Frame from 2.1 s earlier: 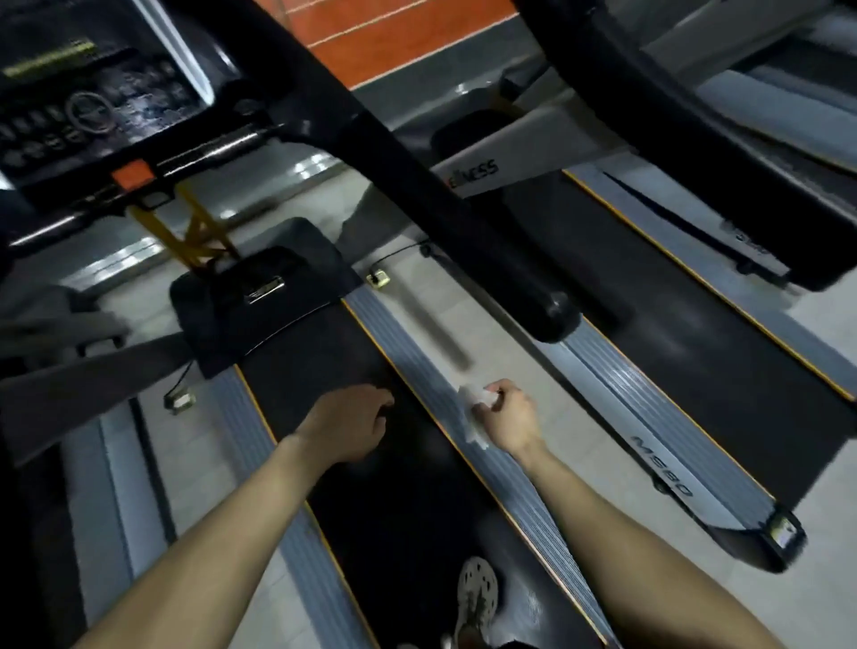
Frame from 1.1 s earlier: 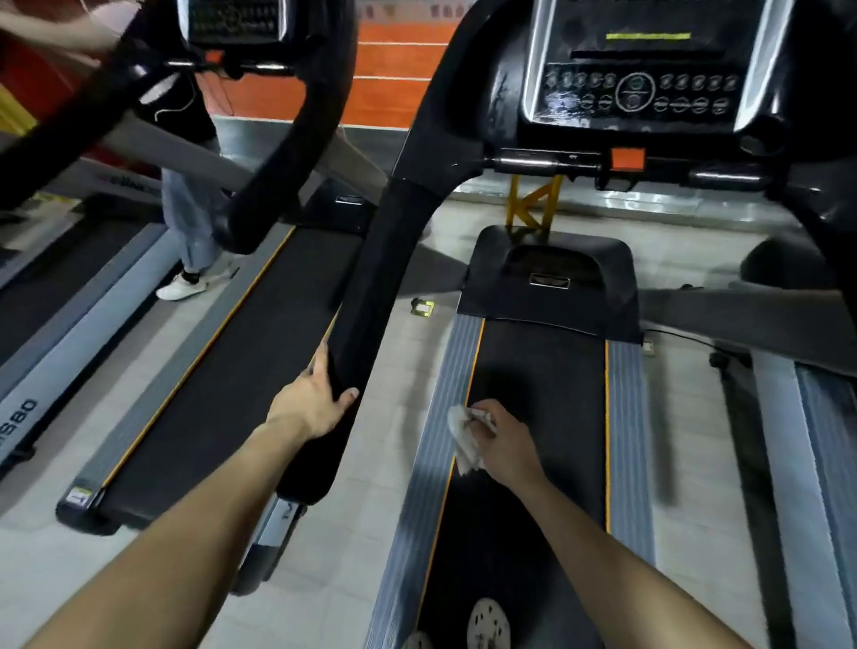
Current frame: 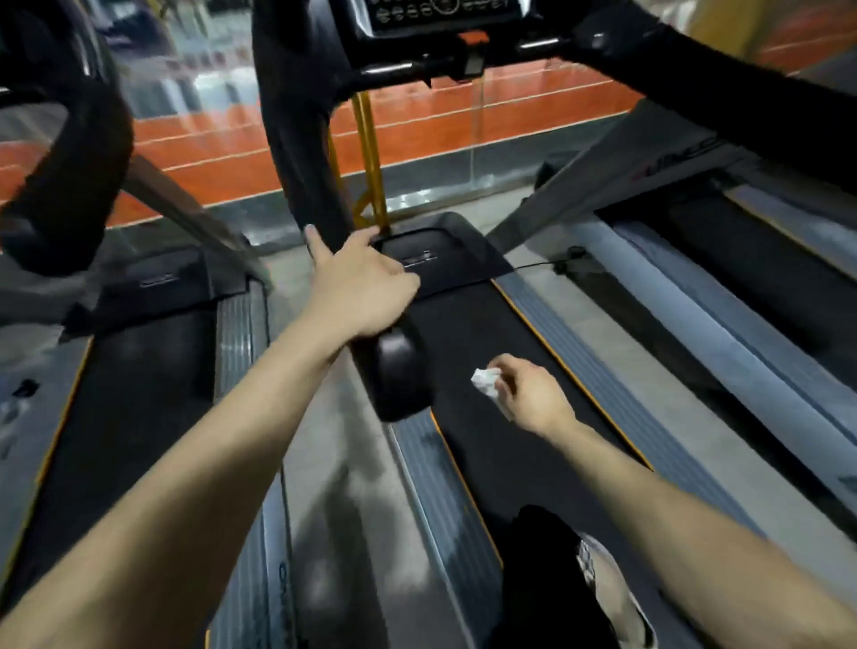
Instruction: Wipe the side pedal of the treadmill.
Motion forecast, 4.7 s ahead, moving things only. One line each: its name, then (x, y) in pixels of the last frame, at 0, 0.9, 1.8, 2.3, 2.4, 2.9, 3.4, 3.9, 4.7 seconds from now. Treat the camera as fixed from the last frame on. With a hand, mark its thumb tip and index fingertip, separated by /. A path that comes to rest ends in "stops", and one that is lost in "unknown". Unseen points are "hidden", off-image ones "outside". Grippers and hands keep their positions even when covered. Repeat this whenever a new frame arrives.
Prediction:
white cleaning wipe: (489, 384) (539, 588) outside outside outside outside outside outside outside
left hand: (406, 281)/(407, 313) (410, 525)/(427, 481) outside outside outside outside outside outside outside
right hand: (495, 384)/(493, 382) (561, 603)/(561, 569) outside outside outside outside outside outside outside

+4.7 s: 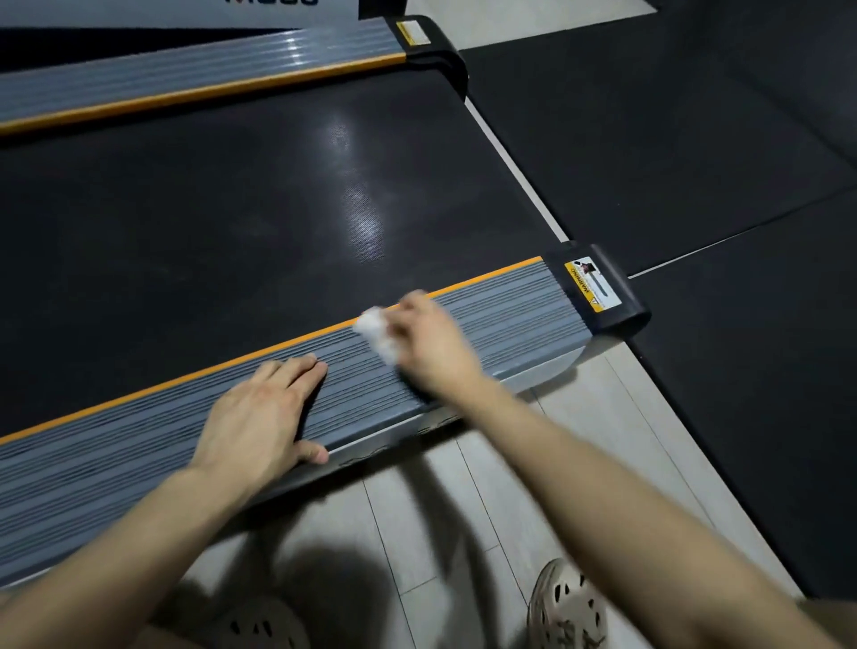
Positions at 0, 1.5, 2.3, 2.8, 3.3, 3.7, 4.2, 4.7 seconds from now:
white cleaning wipe: (376, 332) (536, 320) (401, 376) (384, 373) (443, 342) (424, 328) (374, 329) (273, 371)
left hand: (346, 451)/(333, 343) (341, 460)/(326, 357) (343, 460)/(332, 358) (306, 479)/(304, 373) (220, 510)/(216, 397) (224, 501)/(217, 387) (226, 495)/(217, 379) (227, 494)/(217, 379)
right hand: (391, 314)/(393, 315) (544, 320)/(541, 313) (405, 377)/(405, 361) (384, 374)/(390, 376) (434, 350)/(441, 343) (441, 324)/(439, 308) (391, 320)/(386, 309) (297, 358)/(297, 359)

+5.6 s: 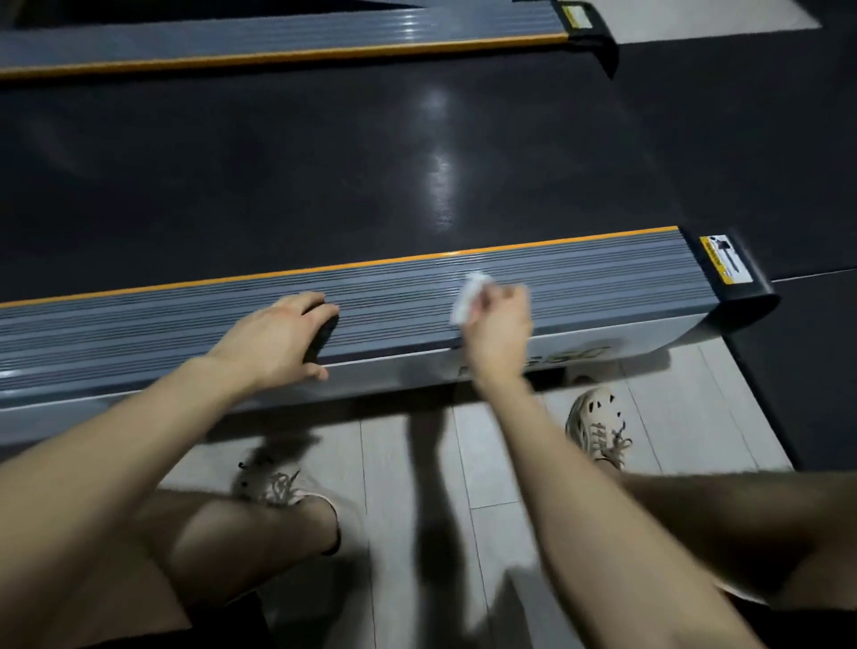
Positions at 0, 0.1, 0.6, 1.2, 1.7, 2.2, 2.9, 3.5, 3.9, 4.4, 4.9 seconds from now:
white cleaning wipe: (469, 297) (341, 322) (412, 310) (451, 275) (426, 254) (439, 260) (353, 275) (334, 317) (333, 302) (290, 318) (269, 292)
left hand: (331, 377)/(336, 298) (297, 378)/(300, 300) (258, 370)/(259, 300) (263, 364)/(261, 292) (261, 375)/(255, 301) (223, 391)/(235, 312) (147, 389)/(151, 309) (147, 389)/(154, 310) (139, 383)/(143, 314) (105, 389)/(107, 317) (49, 390)/(29, 322)
right hand: (470, 299)/(472, 301) (348, 320)/(351, 318) (409, 314)/(416, 307) (444, 271)/(443, 278) (435, 247)/(441, 250) (433, 264)/(438, 265) (348, 272)/(358, 283) (328, 311)/(337, 321) (334, 317)/(342, 300) (282, 333)/(288, 317) (266, 308)/(281, 296)

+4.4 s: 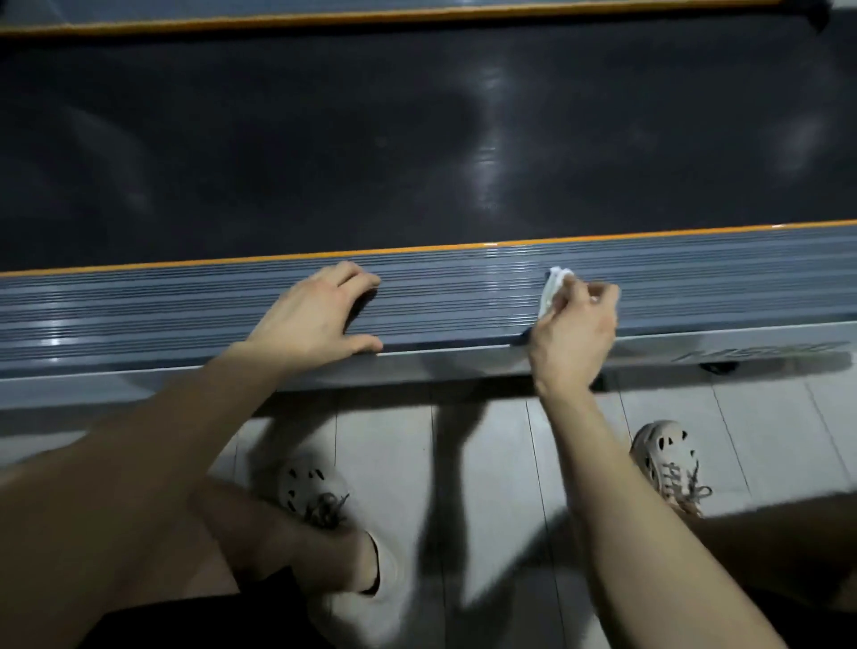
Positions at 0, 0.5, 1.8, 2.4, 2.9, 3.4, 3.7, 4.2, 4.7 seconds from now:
white cleaning wipe: (553, 288) (523, 260) (453, 260) (419, 261) (412, 269) (395, 308) (202, 334) (152, 283) (279, 258)
left hand: (388, 347)/(378, 275) (320, 344)/(291, 276) (300, 335)/(278, 283) (213, 356)/(185, 289) (211, 350)/(179, 281) (210, 352)/(178, 283) (203, 364)/(184, 290) (102, 353)/(108, 297) (103, 351)/(104, 292)
right hand: (546, 303)/(546, 287) (522, 276)/(532, 265) (458, 257)/(456, 246) (415, 255)/(420, 252) (409, 256)/(423, 256) (401, 316)/(397, 291) (202, 331)/(205, 320) (162, 289)/(170, 280) (272, 273)/(283, 266)

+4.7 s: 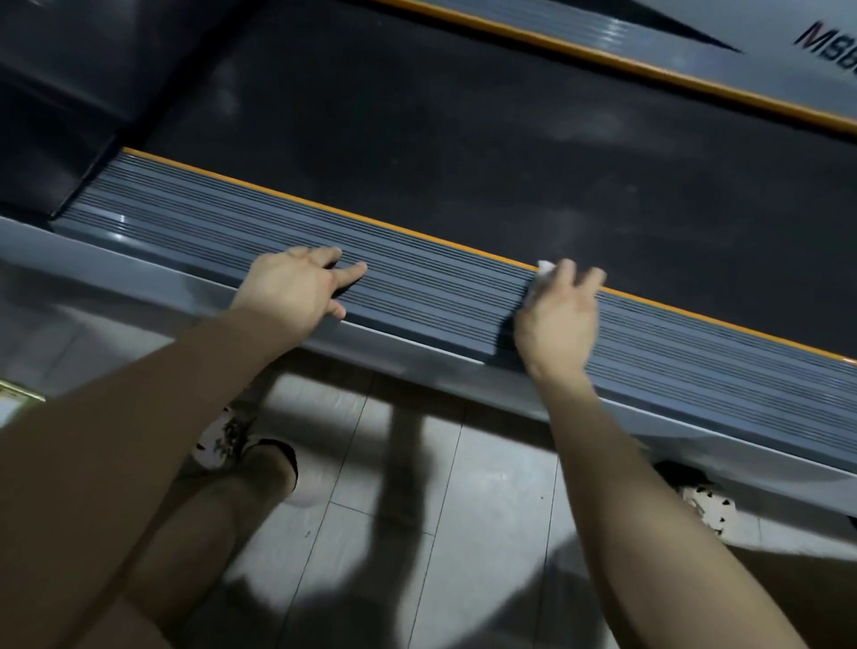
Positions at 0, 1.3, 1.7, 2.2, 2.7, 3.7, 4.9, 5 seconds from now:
white cleaning wipe: (544, 272) (357, 290) (409, 288) (410, 283) (447, 263) (221, 210) (118, 175) (130, 194)
left hand: (353, 299)/(373, 243) (276, 274)/(285, 238) (275, 266)/(288, 236) (239, 281)/(259, 244) (221, 267)/(244, 203) (114, 266)/(107, 227) (68, 274)/(99, 224) (66, 267)/(97, 224)
right hand: (536, 284)/(537, 280) (386, 302)/(394, 303) (407, 306)/(409, 298) (402, 296)/(407, 286) (442, 281)/(448, 270) (247, 222)/(246, 225) (112, 202)/(111, 174) (142, 220)/(135, 187)

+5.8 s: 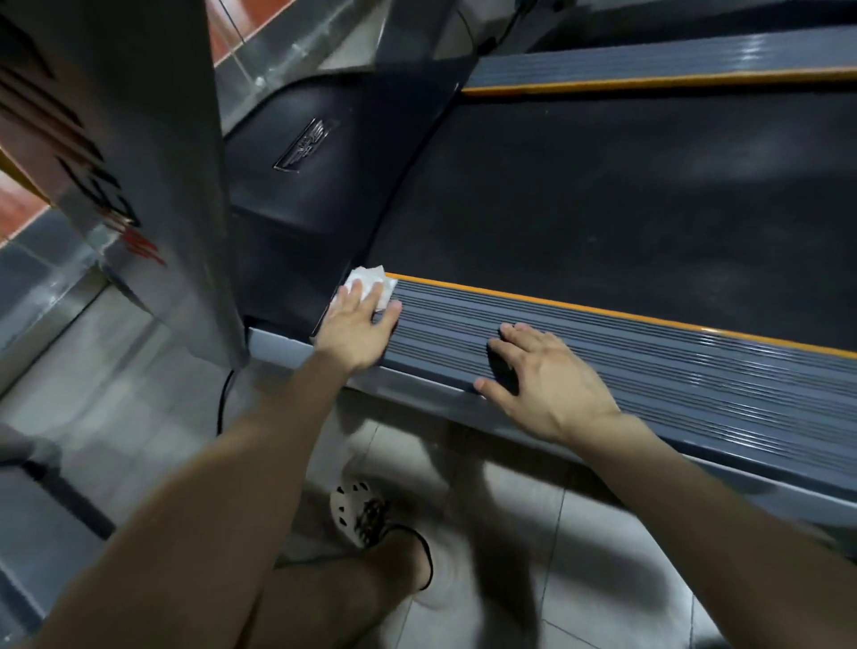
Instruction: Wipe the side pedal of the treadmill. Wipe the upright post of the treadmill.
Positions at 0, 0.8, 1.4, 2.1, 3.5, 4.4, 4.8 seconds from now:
white cleaning wipe: (370, 286) (379, 321) (374, 326) (563, 391) (714, 430) (770, 424) (799, 557)
left hand: (405, 307)/(388, 282) (411, 347)/(392, 323) (392, 356)/(383, 331) (545, 458)/(563, 391) (504, 439)/(521, 388) (559, 399)/(621, 391) outside/(695, 422)
right hand: (474, 373)/(491, 328) (482, 377)/(496, 330) (500, 377)/(494, 329) (615, 396)/(594, 362) (695, 462)/(711, 444) (851, 398)/(755, 374) (805, 522)/outside

